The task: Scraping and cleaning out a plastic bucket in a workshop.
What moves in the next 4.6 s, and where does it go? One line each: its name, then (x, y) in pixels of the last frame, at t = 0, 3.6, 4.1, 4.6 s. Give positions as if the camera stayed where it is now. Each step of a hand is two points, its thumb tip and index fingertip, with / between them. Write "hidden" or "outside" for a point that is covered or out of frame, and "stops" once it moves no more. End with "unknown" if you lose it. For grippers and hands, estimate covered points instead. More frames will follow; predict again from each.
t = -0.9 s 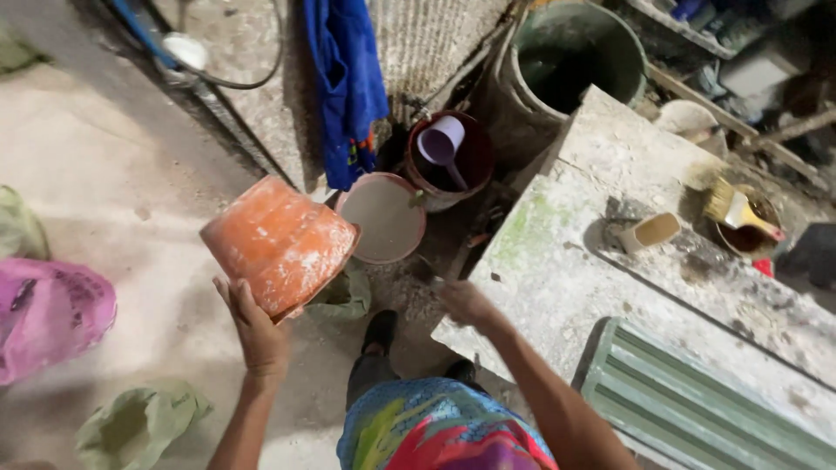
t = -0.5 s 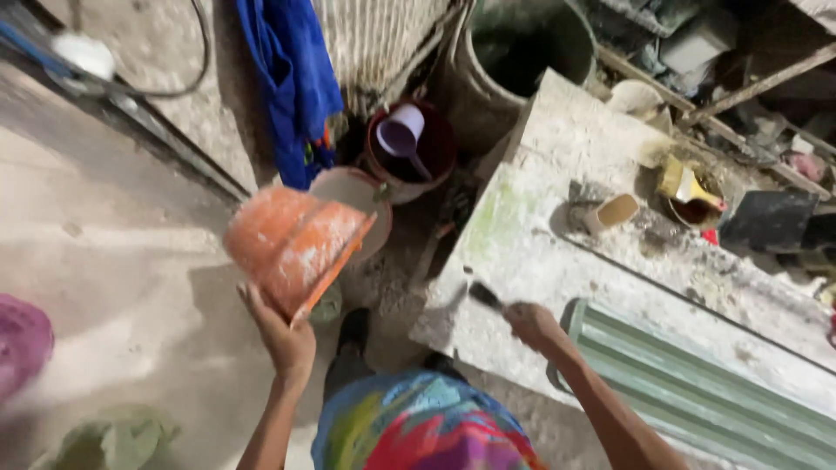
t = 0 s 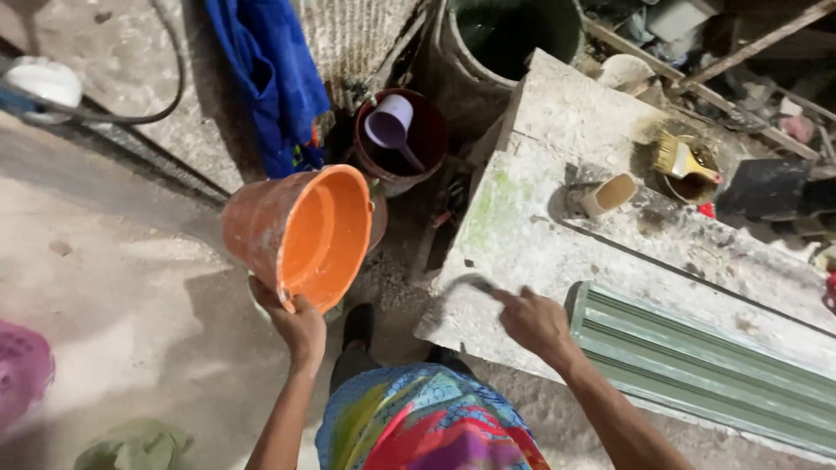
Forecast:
orange plastic bucket: (298, 238) hidden (561, 281) (578, 314)
metal scraper with black and yellow handle: (494, 291) (653, 228) stops
paintbrush with yellow and red handle: (684, 161) (807, 172) (580, 308) (509, 303)
right hand: (495, 314)/(480, 296) (813, 182)/(808, 184) (593, 312)/(592, 304) (520, 300)/(517, 290)

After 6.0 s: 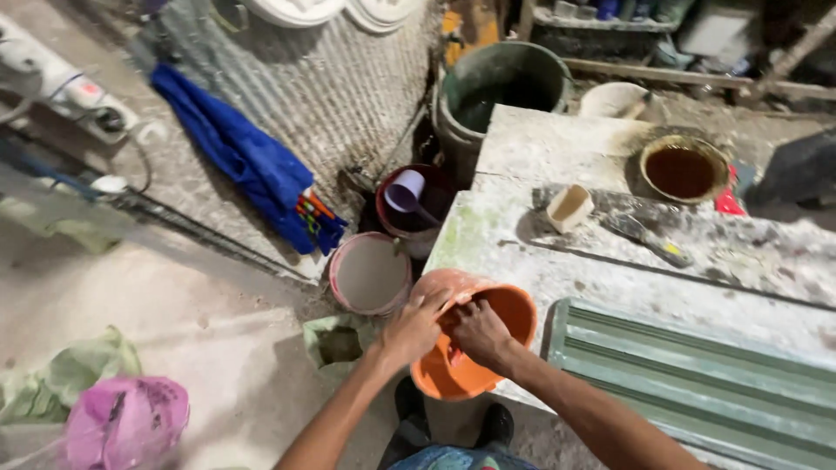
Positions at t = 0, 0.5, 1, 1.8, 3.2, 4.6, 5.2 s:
orange plastic bucket: (472, 334) (460, 351) (448, 357) (444, 353) (444, 346) (443, 339) (442, 345)
paintbrush with yellow and red handle: (457, 342) (471, 370) (489, 374) (448, 362) (511, 355) (457, 398) (464, 367)
left hand: (432, 323)/(451, 291) (427, 406)/(422, 358) (416, 414)/(401, 370) (405, 386)/(395, 335) (410, 386)/(407, 412) (398, 365)/(400, 409) (413, 378)/(392, 346)
right hand: (460, 336)/(459, 334) (467, 354)/(461, 351) (488, 376)/(483, 376) (451, 363)/(445, 342) (502, 364)/(502, 360) (470, 386)/(478, 384) (454, 341)/(452, 331)

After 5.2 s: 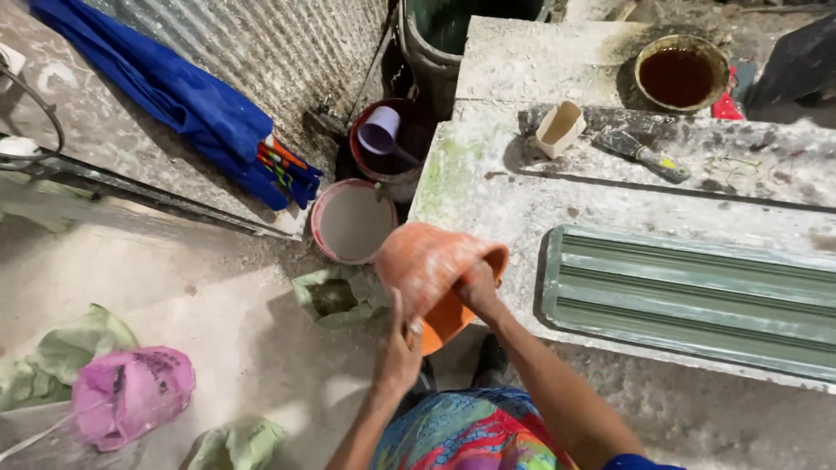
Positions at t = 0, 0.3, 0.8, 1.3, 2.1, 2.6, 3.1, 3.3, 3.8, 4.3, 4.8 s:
orange plastic bucket: (439, 282) (426, 289) (423, 282) (421, 272) (422, 286) (420, 280) (417, 283) (421, 293) (425, 292) (413, 250) (420, 224)
paintbrush with yellow and red handle: (463, 301) (464, 287) (481, 271) (465, 282) (473, 287) (450, 319) (427, 322) (442, 284) (477, 290) (488, 306) (583, 327)
left hand: (412, 318)/(387, 288) (407, 344)/(377, 322) (401, 333)/(401, 331) (408, 318)/(400, 319) (410, 339)/(407, 371) (385, 314)/(379, 321) (387, 318)/(369, 310) (398, 331)/(381, 325) (410, 349)/(382, 330) (370, 283)/(375, 296) (378, 255)/(407, 271)
right hand: (450, 276)/(447, 266) (458, 297)/(458, 294) (487, 297)/(483, 290) (474, 306)/(466, 304) (458, 288)/(459, 281) (466, 308)/(465, 310) (447, 330)/(425, 317) (432, 282)/(426, 274) (471, 303)/(470, 296) (485, 318)/(489, 310) (596, 344)/(610, 330)

